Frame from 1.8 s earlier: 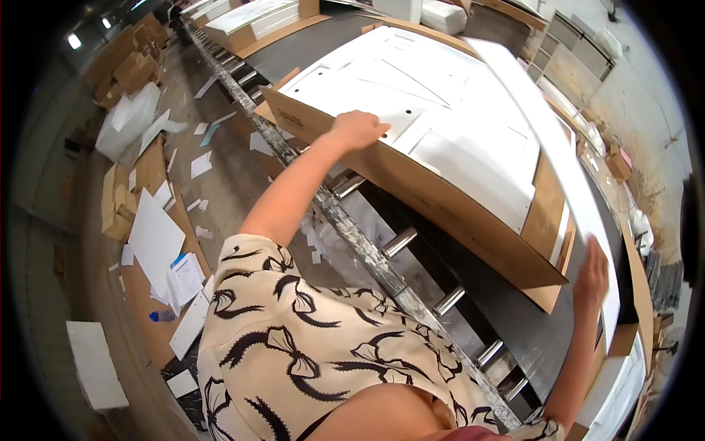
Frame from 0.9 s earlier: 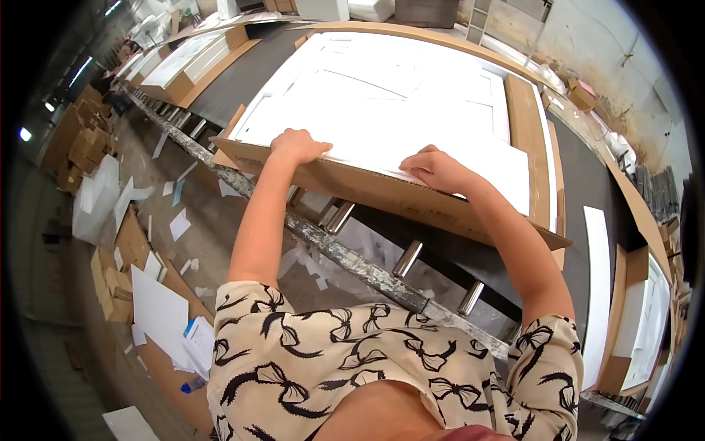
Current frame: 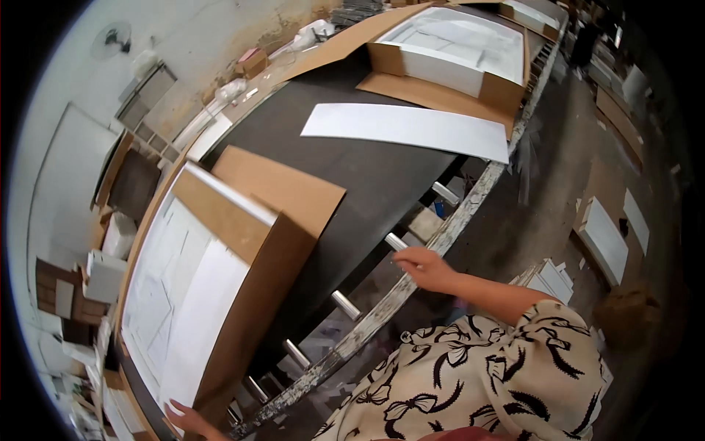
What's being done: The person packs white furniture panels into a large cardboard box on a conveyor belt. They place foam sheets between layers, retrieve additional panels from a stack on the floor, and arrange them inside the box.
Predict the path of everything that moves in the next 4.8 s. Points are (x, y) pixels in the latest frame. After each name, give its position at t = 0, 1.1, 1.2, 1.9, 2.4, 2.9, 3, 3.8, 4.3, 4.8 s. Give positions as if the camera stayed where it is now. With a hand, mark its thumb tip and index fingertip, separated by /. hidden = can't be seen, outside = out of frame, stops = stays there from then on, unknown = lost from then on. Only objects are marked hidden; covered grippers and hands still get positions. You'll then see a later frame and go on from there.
thin white rectangular panel: hidden (523, 370) (523, 370) (523, 370) (512, 373) (537, 332) (544, 313) (454, 43) (416, 33) (416, 33)
thin white rectangular panel: hidden hidden hidden hidden hidden hidden (538, 311) (565, 214) (553, 159) (553, 103)
left hand: (169, 400)/(162, 402) (532, 240)/(535, 241) (533, 243)/(535, 244) (521, 332)/(521, 327) (509, 344)/(508, 343) (530, 324)/(520, 328) (541, 315)/(534, 321) (462, 46)/(458, 51) (497, 69)/(486, 55) (482, 59)/(473, 57)
right hand: (402, 264)/(399, 259) (469, 352)/(464, 355) (475, 347)/(470, 350) (491, 363)/(485, 361) (497, 368)/(486, 376) (512, 351)/(508, 346) (524, 341)/(520, 335) (572, 221)/(568, 218) (568, 165)/(563, 164) (573, 105)/(568, 109)

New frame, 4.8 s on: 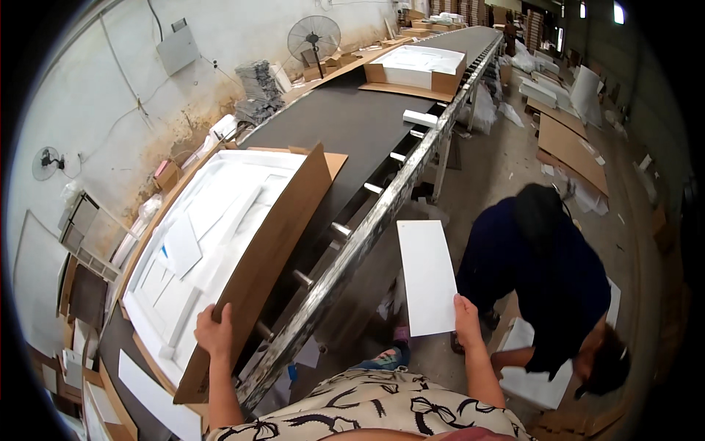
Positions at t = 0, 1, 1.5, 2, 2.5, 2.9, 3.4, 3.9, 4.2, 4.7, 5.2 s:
thin white rectangular panel: (426, 276) (407, 70) (433, 53) (433, 53) (433, 53) (433, 53) (438, 84) (419, 74) (406, 68) (422, 47) hidden
small white foam block: (420, 118) (420, 118) (420, 118) (420, 118) (420, 118) (420, 118) (418, 126) (406, 102) (409, 92) (428, 66) (426, 102)
left hand: (226, 307)/(213, 308) (286, 303)/(271, 319) (348, 330)/(343, 332) (381, 284)/(381, 288) (396, 152)/(393, 154) (407, 154)/(400, 153) (425, 162)/(412, 154) (403, 131)/(401, 140) (399, 118)/(396, 126) (415, 87)/(412, 90) (429, 109)/(420, 115)
right hand: (457, 295)/(446, 301) (421, 71)/(418, 76) (381, 103)/(379, 107) (401, 111)/(399, 116) (451, 85)/(449, 89) (459, 63)/(458, 66) (432, 75)/(436, 70) (430, 68)/(426, 66) (407, 64)/(413, 61) (437, 86)/(423, 78) (442, 111)/(427, 106)

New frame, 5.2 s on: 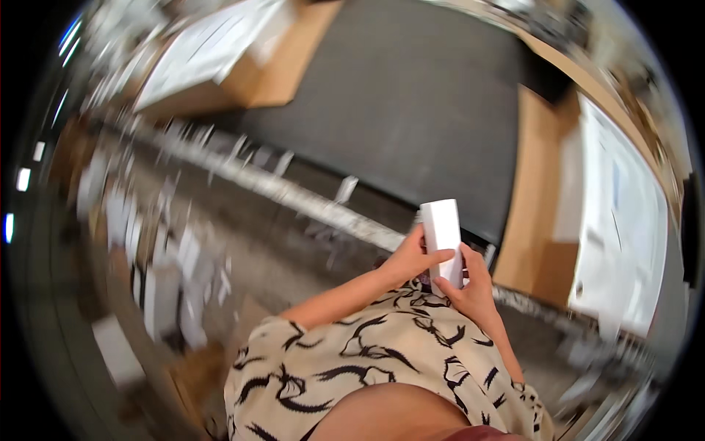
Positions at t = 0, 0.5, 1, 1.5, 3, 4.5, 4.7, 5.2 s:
small white foam block: (443, 243) (285, 275) (263, 277) (320, 263) (326, 273) (305, 335) (369, 320) (602, 276)
long narrow brown cardboard package: hidden hidden (386, 143) (386, 143) (372, 209) (631, 313) (654, 284) (649, 260)
narrow white foam strip: hidden hidden (355, 142) (355, 142) (339, 206) (324, 234) (324, 234) hidden
left hand: (447, 250)/(443, 230) (300, 265)/(299, 261) (269, 276)/(267, 278) (325, 265)/(315, 261) (323, 272)/(321, 271) (299, 344)/(302, 327) (365, 343)/(360, 313) (609, 267)/(612, 256)
right hand: (440, 281)/(461, 245) (358, 254)/(351, 233) (347, 270)/(351, 266) (396, 169)/(405, 172) (363, 202)/(380, 196) (629, 328)/(641, 292) (655, 288)/(660, 268) (649, 262)/(652, 248)

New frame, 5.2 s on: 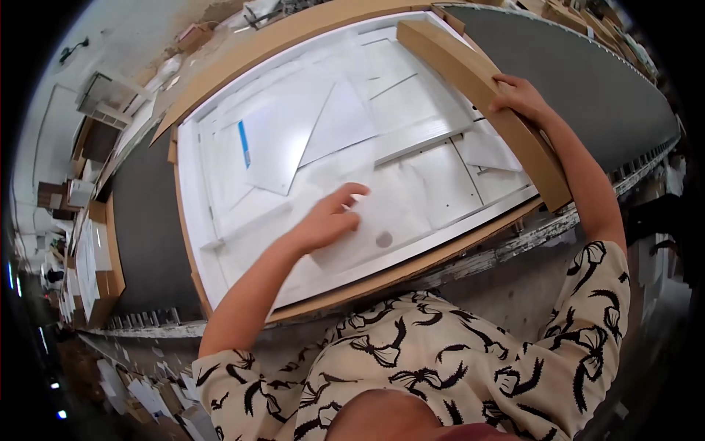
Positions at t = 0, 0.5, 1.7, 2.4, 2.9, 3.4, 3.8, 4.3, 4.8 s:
small white foam block: (358, 237) (461, 203) (442, 226) hidden hidden (465, 228) (459, 230) (454, 230) (440, 226)
long narrow brown cardboard package: (498, 101) (495, 102) (492, 112) (486, 135) (484, 147) (480, 154) (477, 157) (465, 162) (439, 136)
translucent foam wrap sheet: (352, 209) (349, 204) (265, 256) stops
small flat white piece: (492, 148) (492, 148) (485, 178) (470, 196) (466, 210) (462, 187) (462, 187) hidden hidden
left hand: (354, 221)/(366, 193) (473, 169)/(463, 178) (470, 197)/(471, 175) (439, 222)/(454, 204) (450, 236)/(456, 208) (452, 247)/(457, 226) (450, 251)/(454, 230) (438, 242)/(446, 232) (436, 232)/(439, 228)
right hand: (497, 106)/(496, 80) (489, 96)/(489, 76) (473, 96)/(472, 76) (465, 117)/(467, 91) (459, 126)/(462, 99) (456, 133)/(460, 104) (453, 139)/(455, 108) (439, 141)/(448, 116) (429, 142)/(444, 107)

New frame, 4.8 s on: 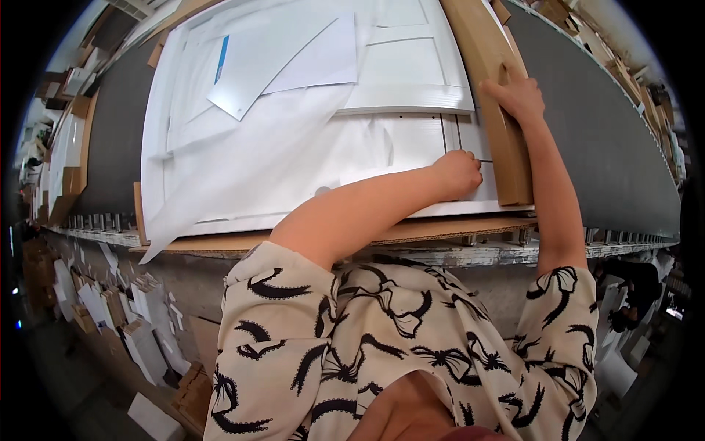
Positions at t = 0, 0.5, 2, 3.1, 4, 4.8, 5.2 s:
long narrow brown cardboard package: (496, 86) (491, 95) (474, 69) hidden hidden hidden hidden
left hand: (464, 183)/(466, 181) (417, 143)/(417, 134) (223, 344)/(223, 341) (225, 360)/(230, 361) (162, 359)/(165, 359) (183, 417)/(197, 426) (180, 418)/(189, 423)
right hand: (489, 84)/(510, 61) (477, 86)/(490, 67) (423, 109)/(435, 96) (139, 301)/(137, 302) (116, 276)/(116, 273) (128, 335)/(129, 330) (133, 344)/(134, 340)

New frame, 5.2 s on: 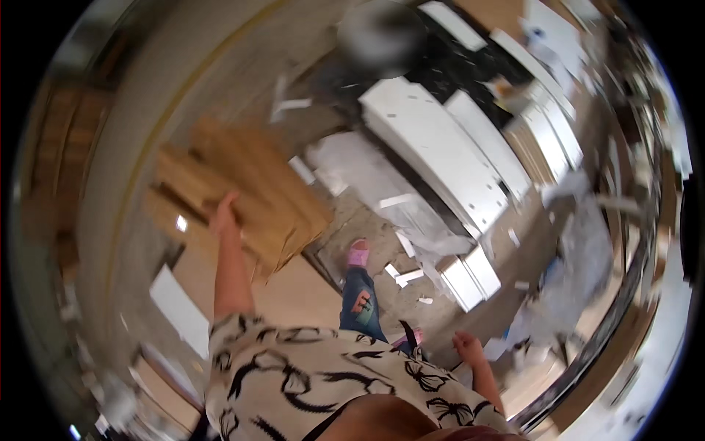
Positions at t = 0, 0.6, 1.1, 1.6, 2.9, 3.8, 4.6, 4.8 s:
long narrow brown cardboard package: (220, 201) (547, 319) (582, 414) (588, 424) (578, 401) (580, 392) stops
left hand: (227, 198)/(208, 203) (512, 356)/(529, 314) (574, 415)/(585, 400) (616, 358)/(617, 355) (606, 369)/(606, 368) (619, 359)/(617, 357) (591, 370)/(591, 368) (599, 373)/(600, 368)
right hand: (454, 336)/(455, 332) (520, 355)/(526, 328) (580, 421)/(583, 408) (596, 425)/(594, 419) (589, 394)/(583, 400) (588, 388)/(586, 392) (591, 382)/(590, 385) (591, 380)/(589, 384)

